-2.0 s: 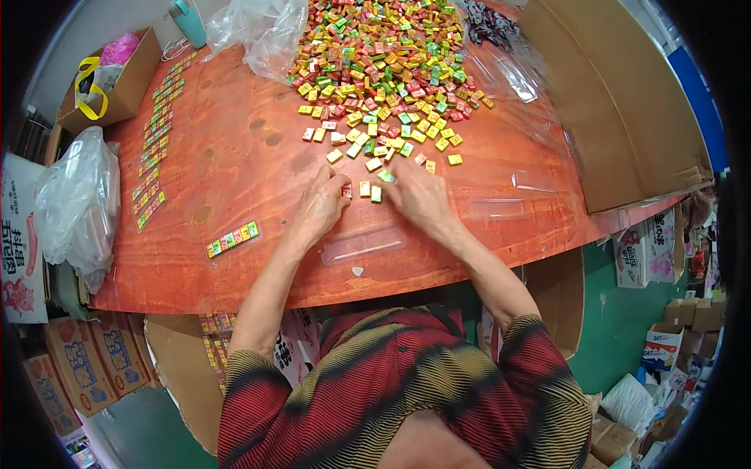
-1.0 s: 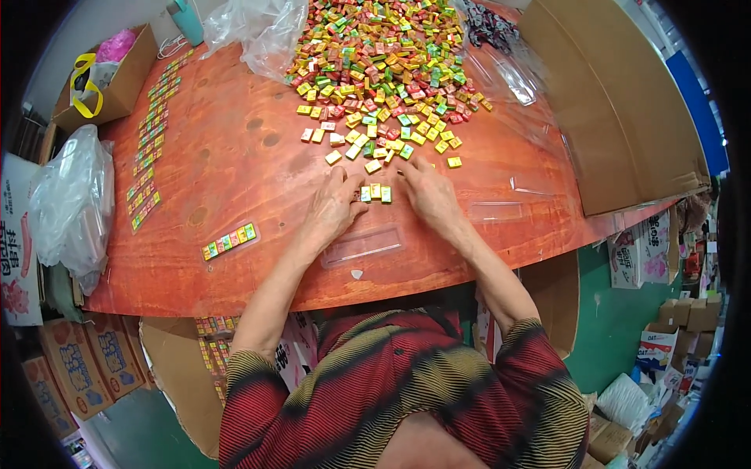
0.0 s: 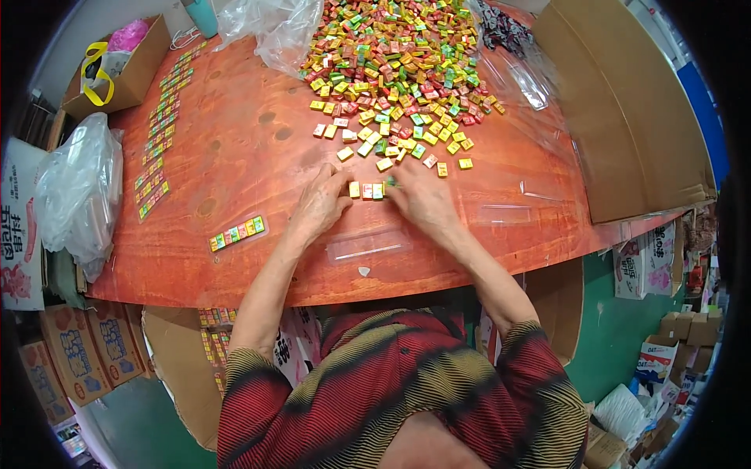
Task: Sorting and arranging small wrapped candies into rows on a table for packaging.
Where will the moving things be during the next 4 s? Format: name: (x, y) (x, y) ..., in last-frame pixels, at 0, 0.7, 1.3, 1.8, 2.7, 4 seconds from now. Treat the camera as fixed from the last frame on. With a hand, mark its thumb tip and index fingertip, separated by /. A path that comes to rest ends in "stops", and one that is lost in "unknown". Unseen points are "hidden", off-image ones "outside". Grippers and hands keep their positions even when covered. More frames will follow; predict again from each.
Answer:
row of colorful wrapped candies: (367, 190) (366, 189) (383, 192) (386, 191) (386, 192) (365, 242)
left hand: (350, 203)/(352, 182) (361, 206)/(363, 174) (378, 206)/(382, 181) (380, 205)/(381, 176) (374, 208)/(380, 182) (365, 276)/(353, 234)
right hand: (392, 192)/(401, 180) (386, 204)/(385, 177) (401, 201)/(398, 186) (401, 199)/(398, 186) (406, 206)/(403, 184) (387, 277)/(389, 229)

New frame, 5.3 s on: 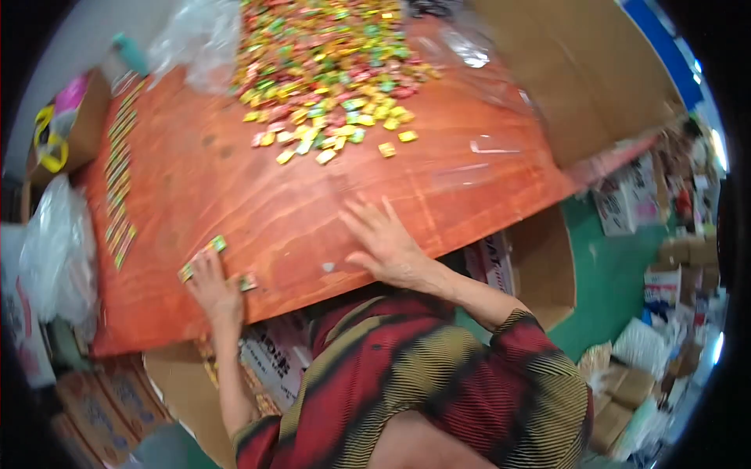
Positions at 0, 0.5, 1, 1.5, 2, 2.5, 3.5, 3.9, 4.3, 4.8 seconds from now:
clear plastic tray: (229, 290) (202, 266) stops
clear plastic tray: (460, 177) (413, 194) (407, 209) (381, 224) (339, 232) (326, 237) stops
clear plastic tray: (496, 144) (496, 144) (498, 153) (460, 190) (422, 211) stops
clear plastic tray: hidden hidden hidden hidden hidden (494, 103) (479, 195) stops
row of colorful wrapped candies: (229, 290) (202, 266) stops
left hand: (235, 279)/(211, 251) (333, 251)/(324, 213) (382, 233)/(377, 205) (367, 244)/(368, 217) (340, 257)/(336, 229) (355, 242)/(350, 216) (338, 250)/(337, 216) (328, 169)/(316, 138) (327, 188)/(319, 158) (309, 188)/(302, 173)
right hand: (354, 264)/(345, 216) (432, 212)/(435, 185) (498, 164)/(499, 149) (453, 203)/(448, 187) (425, 214)/(419, 189) (475, 106)/(474, 105) (444, 213)/(446, 183) (365, 156)/(362, 138) (373, 152)/(368, 146) (338, 158)/(340, 151)

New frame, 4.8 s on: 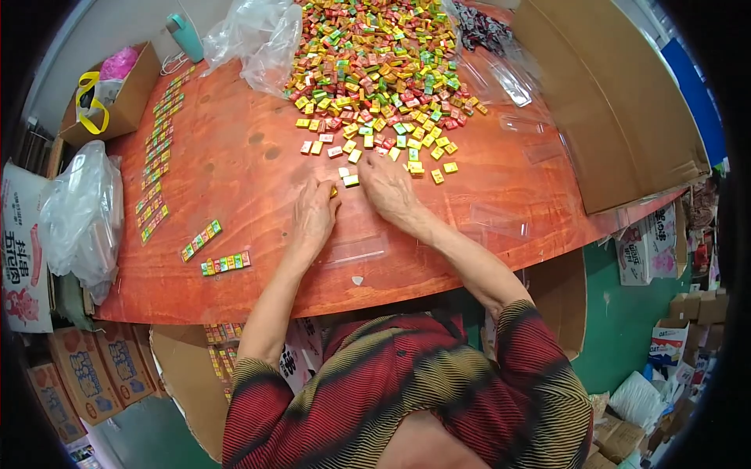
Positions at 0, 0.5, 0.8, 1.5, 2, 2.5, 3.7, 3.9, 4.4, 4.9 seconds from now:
row of colorful wrapped candies: hidden hidden hidden (342, 189) (347, 186) (340, 188) (373, 187) (375, 187) stops
left hand: (339, 202)/(334, 186) (354, 201)/(344, 184) (336, 193)/(336, 175) (346, 199)/(347, 182) (347, 199)/(348, 180) (344, 200)/(341, 179) (367, 202)/(372, 178) (371, 200)/(374, 177) (369, 202)/(370, 181) (369, 203)/(369, 169)
right hand: (370, 177)/(373, 171) (339, 181)/(343, 175) (372, 194)/(371, 185) (428, 205)/(417, 183) (388, 157)/(388, 153) (362, 179)/(366, 168) (392, 191)/(391, 180) (411, 172)/(409, 168) (397, 187)/(406, 183) (395, 147)/(401, 136)

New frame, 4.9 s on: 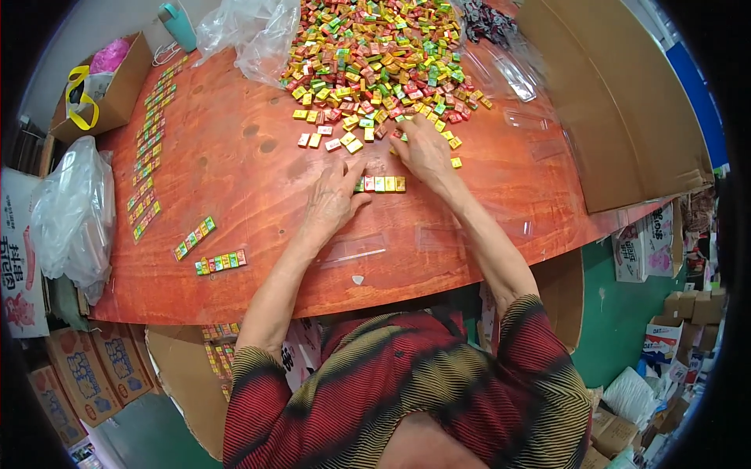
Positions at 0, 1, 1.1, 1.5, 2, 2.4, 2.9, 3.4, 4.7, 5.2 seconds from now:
clear plastic tray: (351, 250) (351, 250) (351, 250) (351, 250) (351, 250) (351, 250) (351, 250) (351, 250) (304, 274) (241, 283)
row of colorful wrapped candies: (379, 184) (359, 185) (361, 184) (363, 187) (348, 248) (344, 261) (338, 260) (336, 262) (301, 276) (237, 284)
left hand: (367, 199)/(367, 164) (338, 201)/(338, 172) (347, 202)/(344, 171) (359, 199)/(363, 176) (343, 262)/(341, 238) (343, 278)/(334, 248) (342, 280)/(334, 250) (337, 281)/(323, 248) (335, 292)/(313, 257) (277, 274)/(247, 246)
right hand: (395, 141)/(400, 129) (389, 194)/(390, 162) (392, 202)/(390, 170) (379, 196)/(369, 175) (370, 256)/(363, 231) (380, 274)/(369, 250) (376, 267)/(368, 251) (385, 260)/(382, 249) (336, 284)/(313, 263) (344, 257)/(329, 249)

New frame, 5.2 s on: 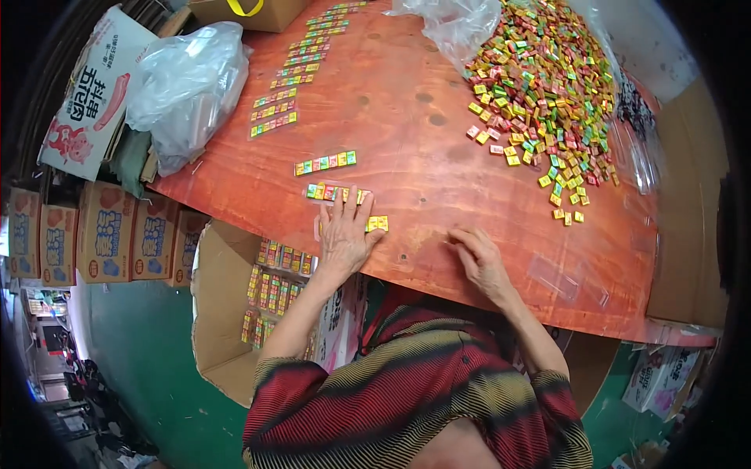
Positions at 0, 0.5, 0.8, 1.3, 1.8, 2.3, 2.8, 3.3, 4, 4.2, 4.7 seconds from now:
clear tray filled with candies: (325, 163) (322, 159) (287, 149) (286, 135) (325, 135) (325, 135) hidden hidden hidden hidden hidden
clear plastic tray: (339, 195) (322, 185) (286, 171) (289, 169) (292, 167) (298, 164) hidden hidden hidden hidden hidden
clear plastic tray: (351, 225) (326, 207) (285, 193) (261, 176) (263, 181) (263, 181) hidden hidden hidden hidden hidden
clear plastic tray: (554, 278) (554, 278) (554, 278) (556, 275) (545, 258) (552, 270) stops
clear plastic tray: (593, 285) (593, 285) (593, 285) (593, 285) (572, 262) (557, 235) stops
clear plastic tray: (644, 241) (644, 241) (644, 241) (644, 241) (644, 241) (629, 239) (594, 245) (607, 247) (602, 265) stops
clear plastic tray: (638, 210) (638, 210) (638, 210) (638, 210) (638, 210) (638, 210) (638, 210) (638, 210) (631, 207) (612, 194) (620, 250)
row of colorful wrapped candies: (339, 195) (322, 185) (286, 171) (289, 169) (292, 167) (298, 164) hidden hidden hidden hidden hidden
row of colorful wrapped candies: (353, 224) (326, 206) (286, 192) (263, 176) (263, 181) (263, 181) hidden hidden hidden hidden hidden
left hand: (385, 235)/(370, 195) (356, 188)/(334, 158) (306, 176)/(299, 150) (292, 157)/(290, 141) (285, 142)/(283, 122) (481, 262)/(495, 240) (448, 241)/(451, 230) (442, 230)/(445, 219) (454, 232)/(456, 222) (439, 217)/(439, 207) (458, 217)/(459, 193)
right hand: (460, 250)/(453, 236) (477, 260)/(472, 246) (475, 268)/(472, 255) (548, 280)/(554, 267) (532, 270)/(551, 251) (614, 235)/(617, 227) (566, 240)/(573, 233) (584, 223)/(591, 218) (615, 200)/(618, 190) (598, 190)/(599, 188) (591, 247)/(601, 234)

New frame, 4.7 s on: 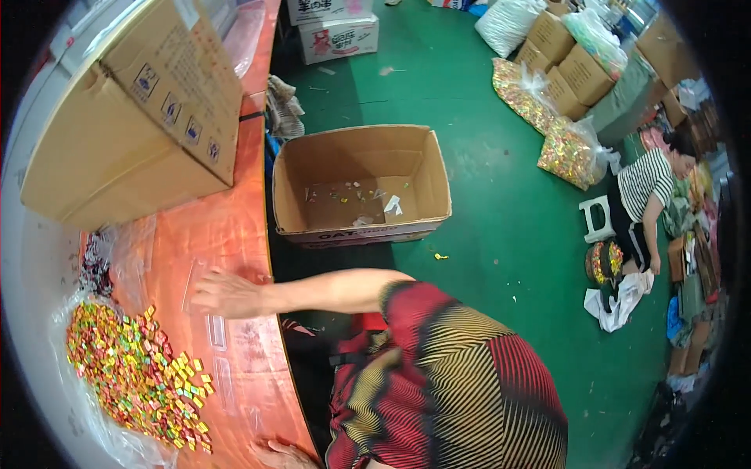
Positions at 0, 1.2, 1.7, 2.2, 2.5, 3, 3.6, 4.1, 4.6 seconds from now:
left hand: (272, 440)/(257, 443) (318, 364)/(307, 343) (314, 335)/(309, 313) (316, 341)/(307, 323) (331, 349)/(320, 333) (350, 347)/(342, 332) (341, 353)/(336, 339) (330, 389)/(322, 377) (309, 380)/(302, 368)
right hand: (216, 320)/(202, 304) (389, 281)/(396, 250) (411, 278)/(424, 254) (396, 278)/(404, 255) (385, 284)/(388, 259) (392, 285)/(392, 261) (382, 288)/(382, 264) unknown

